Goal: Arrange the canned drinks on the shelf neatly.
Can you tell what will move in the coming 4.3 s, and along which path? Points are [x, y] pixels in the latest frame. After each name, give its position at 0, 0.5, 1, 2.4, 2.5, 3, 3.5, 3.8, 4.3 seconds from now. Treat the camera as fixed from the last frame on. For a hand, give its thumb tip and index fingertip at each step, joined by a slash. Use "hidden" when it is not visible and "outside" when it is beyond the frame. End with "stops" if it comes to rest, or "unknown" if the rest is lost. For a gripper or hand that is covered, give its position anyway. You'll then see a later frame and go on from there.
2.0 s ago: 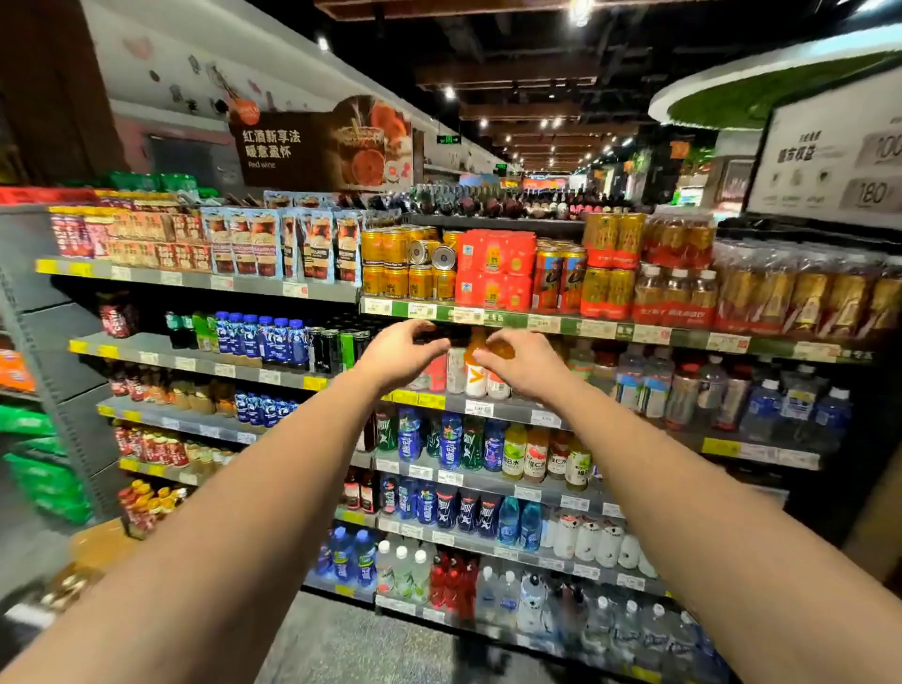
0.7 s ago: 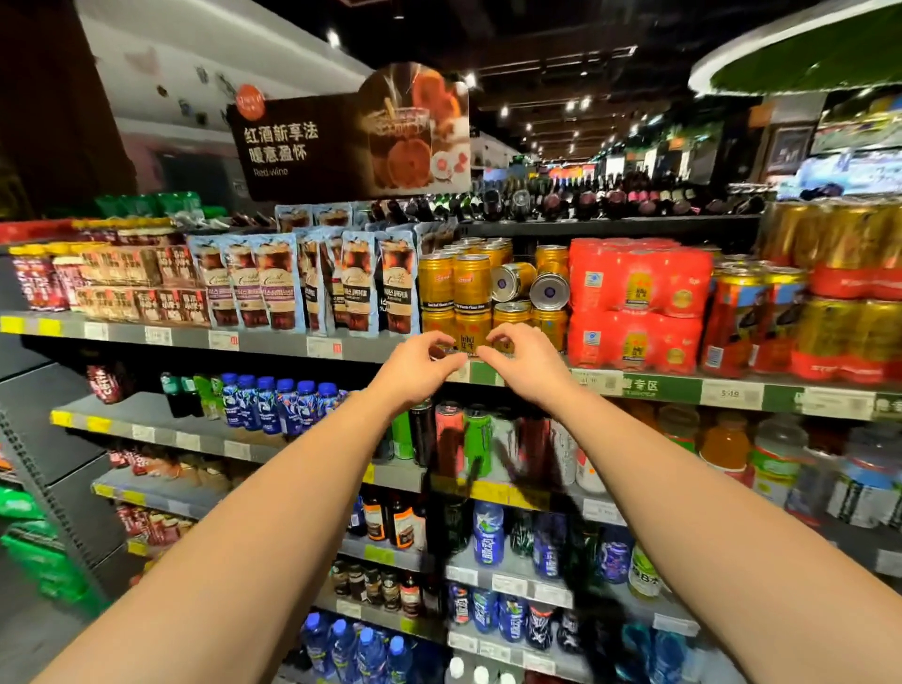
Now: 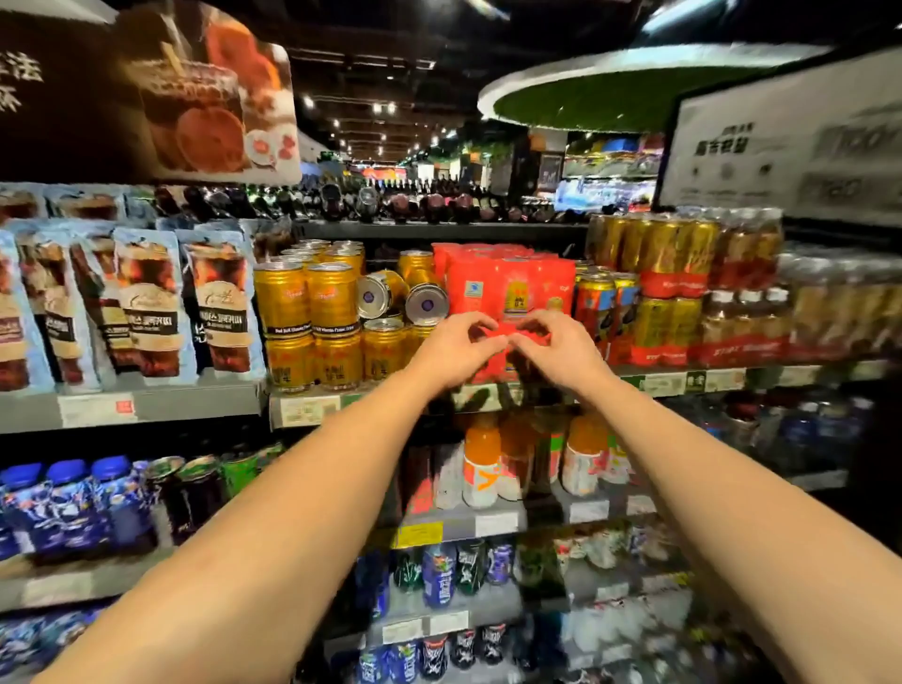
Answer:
black Monster can: [275, 463] [275, 463] [275, 463] [275, 463] [275, 463] [275, 463] [275, 463] [275, 463] [276, 486]
left hand: [507, 343]/[499, 334] [643, 357]/[633, 351] [742, 376]/[725, 370] [472, 460]/[445, 438] [468, 467]/[441, 447] [439, 492]/[416, 476] [330, 510]/[311, 493] [277, 506]/[259, 484] [238, 477]/[226, 451]
right hand: [512, 338]/[519, 332] [660, 360]/[666, 354] [769, 382]/[763, 376] [510, 464]/[509, 433] [503, 474]/[501, 444] [462, 499]/[459, 468] [369, 505]/[377, 472] [297, 510]/[312, 478] [249, 485]/[278, 444]

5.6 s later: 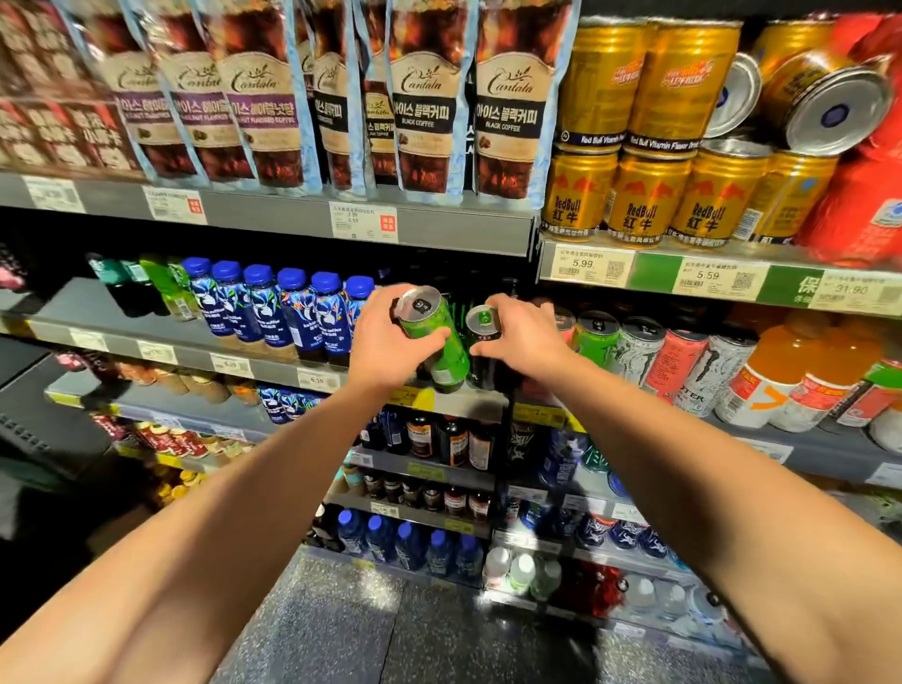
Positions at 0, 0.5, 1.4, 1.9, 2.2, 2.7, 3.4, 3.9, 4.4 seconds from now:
green Monster can: [434, 336] [440, 343] [508, 345] [508, 340] [508, 337] stops
black Monster can: [483, 343] [471, 334] stops
pink Monster can: [561, 329] [561, 329] [561, 329] [553, 354] [556, 356] [543, 361] [503, 353] [544, 367] [593, 359]
green Monster can: [595, 340] [595, 340] [595, 340] [592, 355] [595, 357] [595, 364] [551, 347] [566, 327] [582, 340]
left hand: [449, 331]/[426, 294] [444, 343]/[424, 306] [529, 338]/[509, 300] [578, 348]/[547, 311] [577, 372]/[544, 327] [560, 383]/[543, 338] [517, 362]/[496, 319] [558, 376]/[543, 331] [620, 368]/[594, 322]
right hand: [469, 346]/[489, 307] [492, 337]/[488, 294] [580, 348]/[590, 312] [580, 346]/[612, 319] [575, 351]/[609, 329] [573, 370]/[600, 326] [531, 357]/[558, 322] [563, 350]/[578, 319] [631, 359]/[655, 323]

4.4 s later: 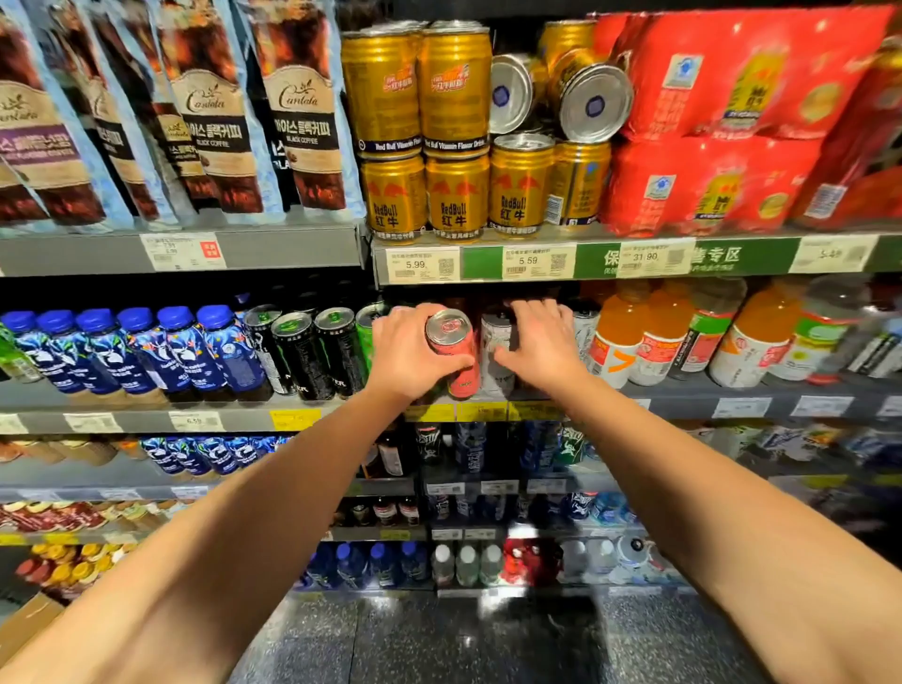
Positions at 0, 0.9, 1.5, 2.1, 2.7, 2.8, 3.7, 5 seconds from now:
green Monster can: [423, 337] [427, 355] stops
white Monster can: [496, 353] [503, 348] [503, 348] [508, 349] [568, 365] [581, 367] [590, 357] [538, 347]
pink Monster can: [539, 337] [539, 337] [539, 337] [539, 337] [539, 337] [539, 337] [532, 344] [501, 350]
left hand: [477, 357]/[450, 317] [487, 347]/[449, 329] [487, 341]/[453, 324] [473, 348]/[452, 318] [517, 336]/[520, 308] [529, 339]/[529, 310] [552, 337]/[515, 327] [516, 342]/[492, 304]
right hand: [493, 346]/[512, 308] [490, 345]/[508, 301] [491, 345]/[507, 304] [490, 362]/[503, 311] [553, 366]/[577, 328] [566, 365]/[589, 328] [577, 360]/[595, 318] [524, 336]/[544, 309]

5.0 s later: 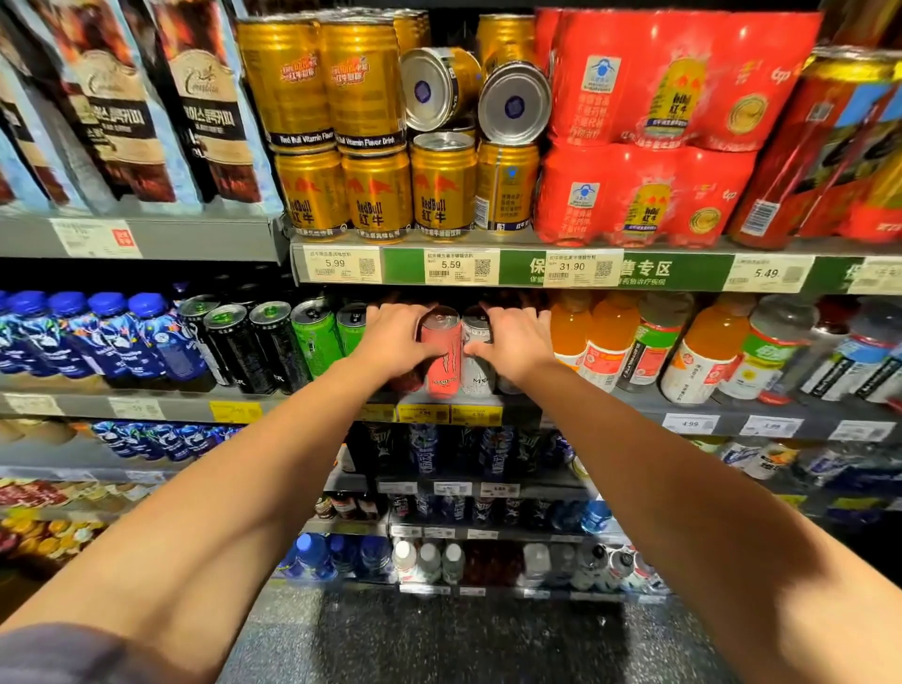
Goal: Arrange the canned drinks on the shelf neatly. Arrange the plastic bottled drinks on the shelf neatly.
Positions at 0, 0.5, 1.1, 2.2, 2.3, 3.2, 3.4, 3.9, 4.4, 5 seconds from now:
orange drink bottle: [706, 351] [706, 351] [706, 351] [706, 351] [706, 351] [711, 348] [718, 348] [721, 348] [733, 359] [686, 341]
clear bottle with green label: [655, 341] [655, 341] [655, 341] [655, 341] [655, 341] [664, 329] [666, 329] [665, 329] [673, 331] [626, 356]
left hand: [451, 346]/[433, 306] [446, 341]/[430, 308] [497, 384]/[500, 352] [661, 368]/[631, 331] [676, 368]/[640, 328] [667, 355]/[642, 331] [682, 358]/[642, 327] [679, 357]/[649, 332] [708, 349]/[662, 337] [665, 380]/[619, 355]
right hand: [461, 341]/[487, 314] [476, 341]/[490, 317] [520, 376]/[531, 338] [684, 356]/[705, 340] [696, 357]/[735, 341] [689, 381]/[730, 351] [694, 380]/[736, 350] [698, 372]/[741, 350] [704, 376]/[748, 358] [661, 371]/[688, 343]

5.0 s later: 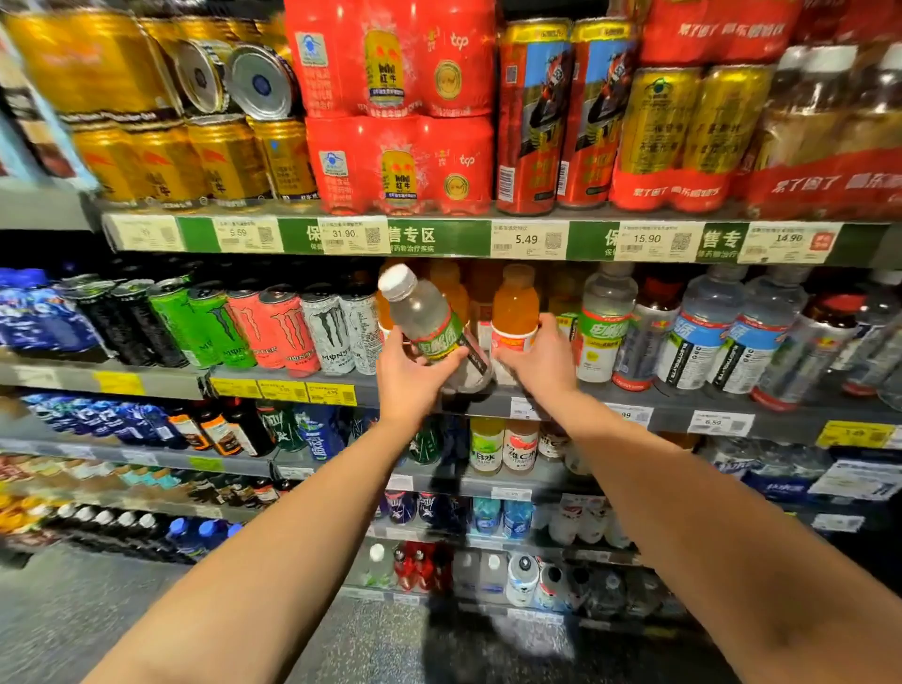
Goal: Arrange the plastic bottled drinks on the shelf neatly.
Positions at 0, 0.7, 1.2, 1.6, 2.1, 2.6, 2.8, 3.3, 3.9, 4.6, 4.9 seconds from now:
orange drink bottle: [514, 320] [494, 317] stops
clear bottle with green label: [434, 329] [487, 333] [552, 321] [551, 318] [551, 318] [594, 317] stops
clear bottle with blue label: [700, 331] [700, 331] [700, 331] [700, 331] [700, 331] [700, 331] [700, 331] [700, 331] [709, 321] [723, 329] [739, 338]
left hand: [465, 351]/[427, 327] [509, 362]/[475, 326] [569, 342]/[537, 315] [564, 343]/[527, 311] [561, 343]/[524, 319] [676, 371]/[648, 344] [690, 359]/[661, 330] [675, 350]/[636, 321] [660, 347]/[632, 316] [683, 331]/[642, 309] [692, 356]/[647, 312]
right hand: [492, 350]/[527, 325] [537, 352]/[530, 335] [601, 363]/[596, 356] [624, 376]/[619, 368] [626, 385]/[618, 376] [680, 365]/[707, 347] [707, 363]/[734, 341] [698, 359]/[733, 334] [704, 344]/[731, 324] [690, 326]/[742, 298] [698, 341]/[758, 291]

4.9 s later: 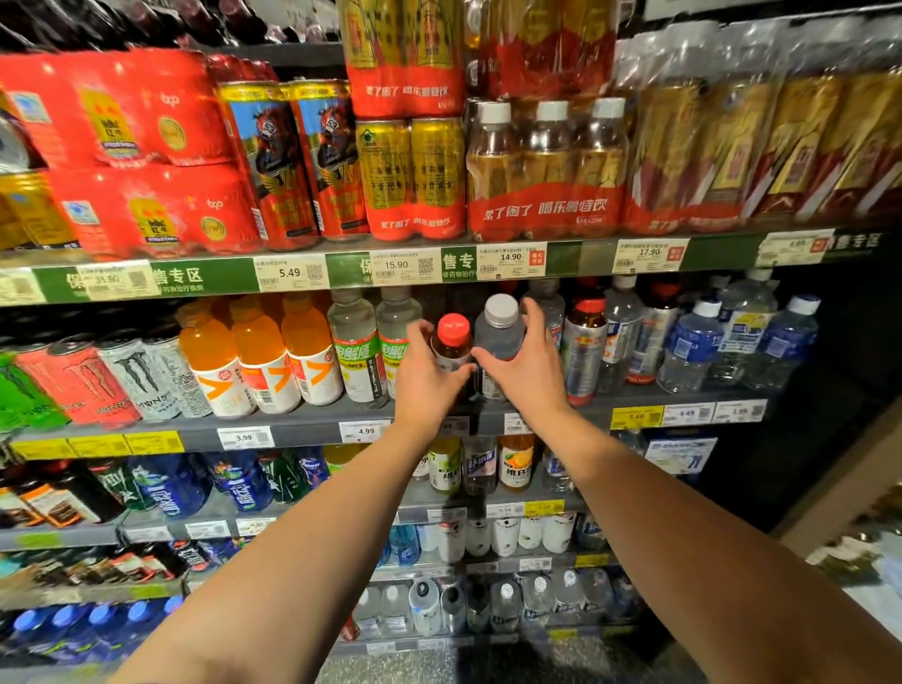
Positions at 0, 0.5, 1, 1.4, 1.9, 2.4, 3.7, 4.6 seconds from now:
red-capped bottle with silver label: [452, 358] [411, 355] [378, 373] [449, 372] [473, 366] [446, 369] [469, 364] [542, 347]
clear bottle with blue label: [499, 346] [486, 346] [445, 344] [456, 320] stops
clear bottle with blue label: [547, 313] [547, 313] [547, 313] [547, 313] [533, 336] [503, 338] [491, 331] [491, 331]
left hand: [474, 365]/[433, 329] [423, 341]/[388, 330] [391, 364]/[360, 352] [464, 365]/[432, 348] [489, 359]/[459, 339] [461, 363]/[432, 346] [487, 358]/[455, 339] [561, 342]/[534, 320]
right hand: [474, 351]/[521, 303] [466, 357]/[497, 320] [422, 337]/[464, 328] [489, 328]/[513, 315] [513, 332]/[551, 308] [504, 369]/[537, 344] [554, 339]/[583, 325] [592, 348]/[596, 338]

